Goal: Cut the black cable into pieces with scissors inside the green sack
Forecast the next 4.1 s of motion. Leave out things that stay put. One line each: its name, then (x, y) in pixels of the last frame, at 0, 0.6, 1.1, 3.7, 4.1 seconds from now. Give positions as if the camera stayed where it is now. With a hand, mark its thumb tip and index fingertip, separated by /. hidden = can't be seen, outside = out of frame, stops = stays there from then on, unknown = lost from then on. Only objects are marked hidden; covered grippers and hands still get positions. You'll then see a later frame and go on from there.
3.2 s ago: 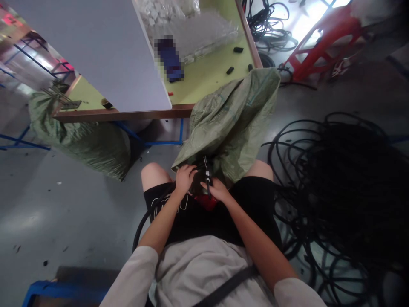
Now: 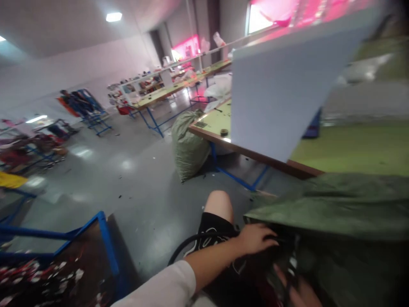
left hand: (280, 249)/(278, 239) (274, 242)/(280, 239) (273, 239)/(280, 237) (277, 244)/(278, 240) (273, 241)/(277, 237)
right hand: (276, 267)/(274, 264) (282, 267)/(285, 271) (285, 270)/(284, 287) unknown

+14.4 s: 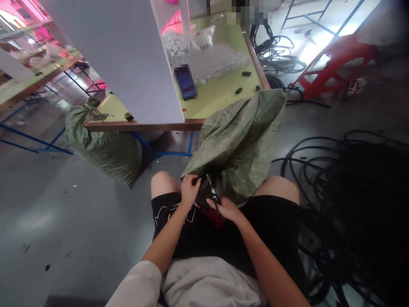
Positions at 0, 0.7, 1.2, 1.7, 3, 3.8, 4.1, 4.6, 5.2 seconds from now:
long black cable: (200, 178) (203, 178) (205, 180) (200, 177) (203, 180) (212, 184) (209, 179) stops
left hand: (200, 180)/(199, 178) (202, 182)/(201, 179) (205, 184)/(204, 181) (199, 179)/(198, 175) (201, 182)/(202, 178) (211, 186)/(212, 183) (209, 184)/(210, 180) (209, 184)/(209, 178) (207, 181)/(208, 176)
right hand: (207, 200)/(213, 205) (207, 196)/(212, 207) (210, 197)/(217, 205) (208, 198)/(214, 203) (208, 196)/(214, 203) (213, 202)/(218, 209) (213, 199)/(220, 208) (215, 198)/(222, 201) (213, 196)/(218, 207)

